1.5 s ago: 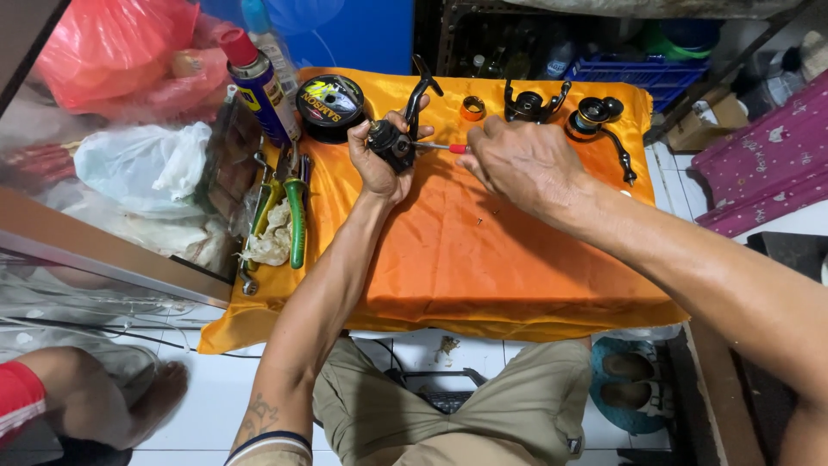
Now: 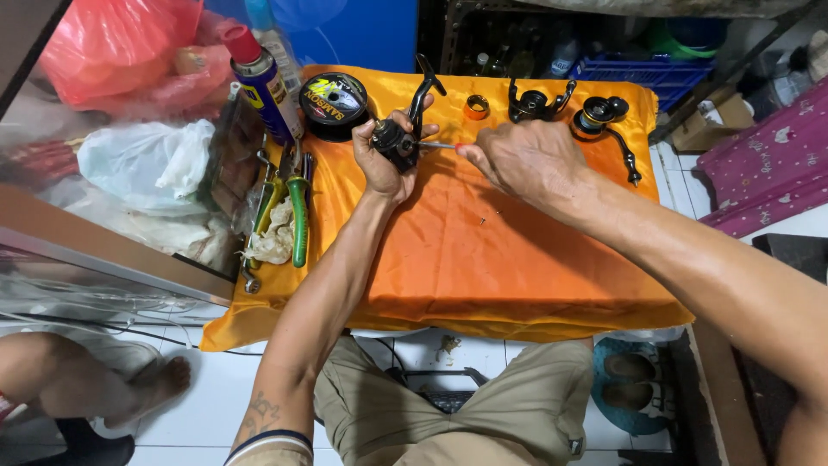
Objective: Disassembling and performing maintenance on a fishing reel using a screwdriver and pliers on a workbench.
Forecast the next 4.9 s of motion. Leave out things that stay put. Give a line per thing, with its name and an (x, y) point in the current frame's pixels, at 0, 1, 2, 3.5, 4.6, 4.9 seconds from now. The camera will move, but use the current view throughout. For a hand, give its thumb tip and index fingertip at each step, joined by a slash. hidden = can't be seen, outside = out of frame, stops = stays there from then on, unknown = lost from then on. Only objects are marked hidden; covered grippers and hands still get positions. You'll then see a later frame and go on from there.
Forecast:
right hand: (470, 150)/(502, 160) (470, 158)/(486, 147) (464, 158)/(486, 147) (497, 159)/(469, 152) (468, 163)/(456, 163) (475, 165)/(461, 143)

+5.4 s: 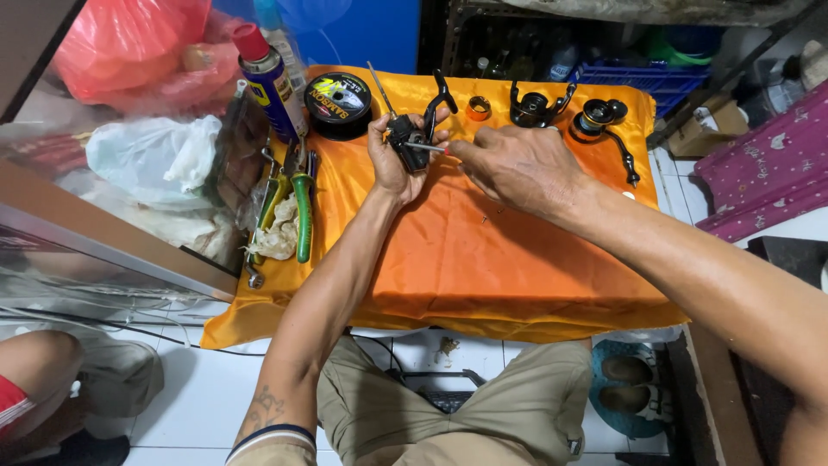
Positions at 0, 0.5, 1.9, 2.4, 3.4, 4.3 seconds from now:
right hand: (460, 163)/(468, 158) (462, 161)/(464, 158) (468, 156)/(475, 160) (479, 163)/(459, 161) (468, 166)/(456, 167) (475, 174)/(483, 177)

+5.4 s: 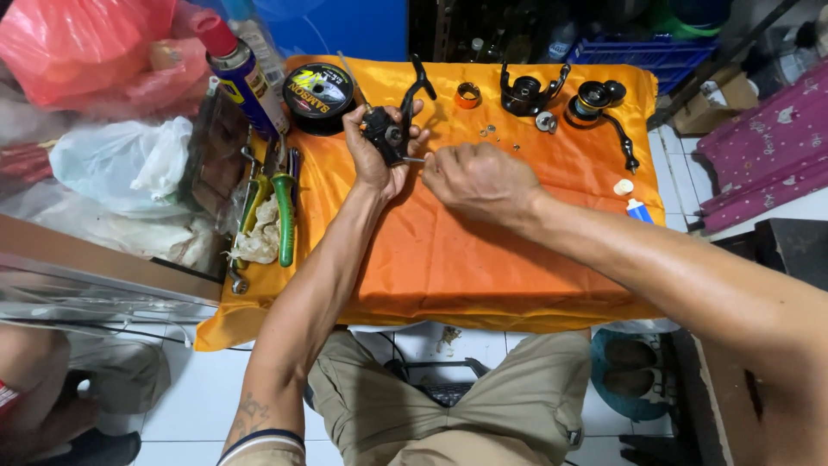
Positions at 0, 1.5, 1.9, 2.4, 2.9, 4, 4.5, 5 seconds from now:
black fishing reel body: (386, 135) (390, 140) (396, 141) (393, 135) (394, 138) (400, 139) (413, 148) (417, 148)
red-handled screwdriver: (419, 160) (539, 165) (540, 175) (506, 201) (506, 178) (499, 105) (486, 129) (480, 133)
left hand: (362, 105)/(398, 120) (363, 108)/(408, 111) (369, 110)/(413, 112) (367, 109)/(402, 110) (368, 109)/(402, 111) (378, 108)/(415, 111) (390, 114)/(428, 124) (401, 114)/(441, 118)
right hand: (457, 175)/(444, 168) (533, 177)/(537, 160) (534, 184)/(534, 170) (500, 213)/(497, 203) (500, 192)/(498, 181) (464, 110)/(453, 100) (460, 122)/(448, 112) (458, 121)/(452, 108)

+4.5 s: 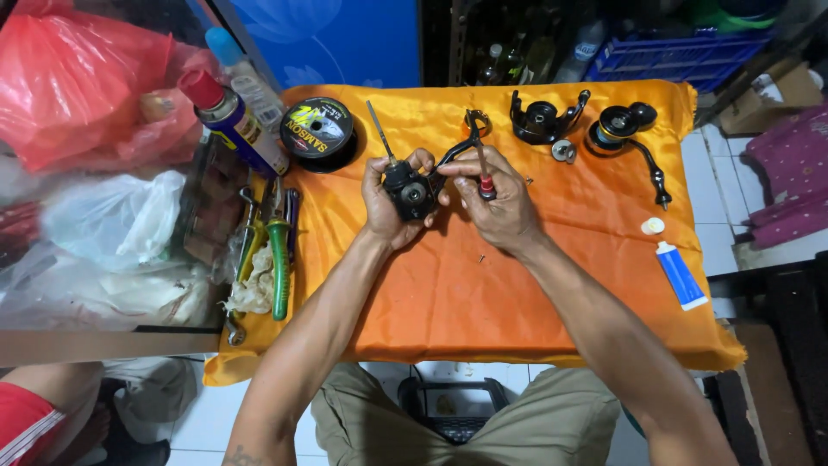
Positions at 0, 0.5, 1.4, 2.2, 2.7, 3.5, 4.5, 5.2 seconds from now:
red-handled screwdriver: (485, 181) (480, 185) (474, 195) (473, 191) (473, 191) (485, 168) (462, 189) (473, 206)
left hand: (385, 158)/(428, 165) (396, 159)/(441, 160) (394, 159)/(443, 159) (415, 167)/(454, 167) (419, 169)/(457, 170) (423, 170)/(448, 183) (393, 154)/(423, 168) (392, 157)/(423, 170)
right hand: (457, 173)/(443, 163) (455, 172)/(447, 159) (454, 185)/(440, 182) (447, 191)/(446, 172) (450, 192)/(451, 164) (441, 200)/(451, 164) (465, 209)/(446, 170) (489, 229)/(485, 201)

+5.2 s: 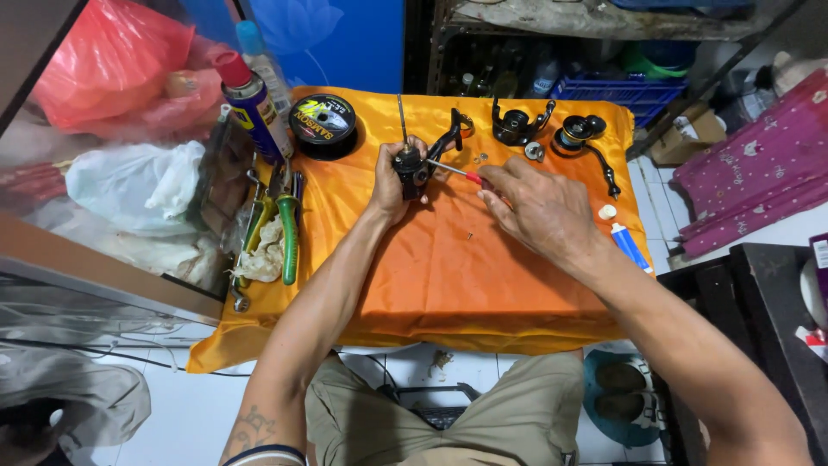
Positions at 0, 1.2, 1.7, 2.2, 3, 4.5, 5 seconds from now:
right hand: (486, 196)/(481, 174) (479, 201)/(483, 183) (479, 202)/(483, 184) (477, 191)/(481, 181) (485, 203)/(495, 182) stops

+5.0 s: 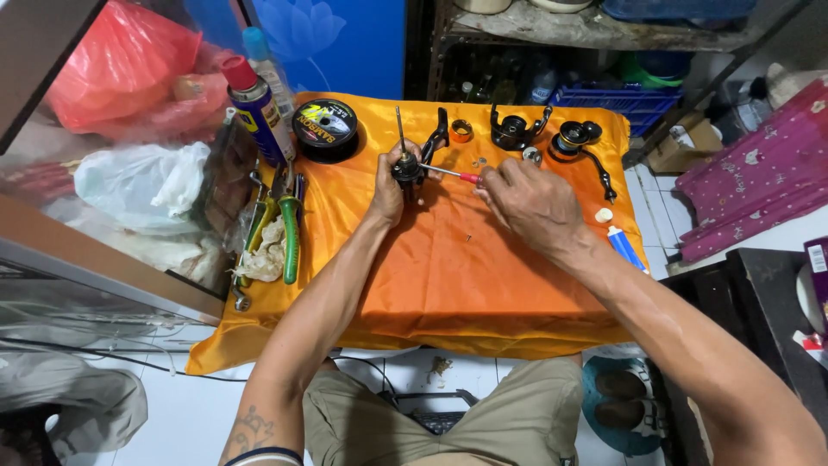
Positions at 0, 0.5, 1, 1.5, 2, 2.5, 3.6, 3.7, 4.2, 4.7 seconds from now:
red-handled screwdriver: (467, 177) (470, 180) (472, 185) (468, 184) (474, 186) (472, 191) (471, 192) (470, 193) stops
left hand: (400, 142)/(419, 153) (401, 146)/(419, 155) (405, 149)/(422, 158) (403, 150)/(421, 158) (408, 149)/(426, 158) (409, 155)/(425, 164) (411, 152)/(427, 160) (409, 153)/(425, 162) (411, 157)/(426, 165) (413, 158)/(428, 168)
right hand: (489, 191)/(497, 183) (481, 192)/(493, 184) (485, 200)/(484, 184) (485, 204)/(473, 182) (493, 206)/(492, 186) (486, 209)/(477, 191) (487, 202)/(479, 193) (489, 201)/(486, 195) (488, 198)/(483, 193) (488, 203)/(484, 204)

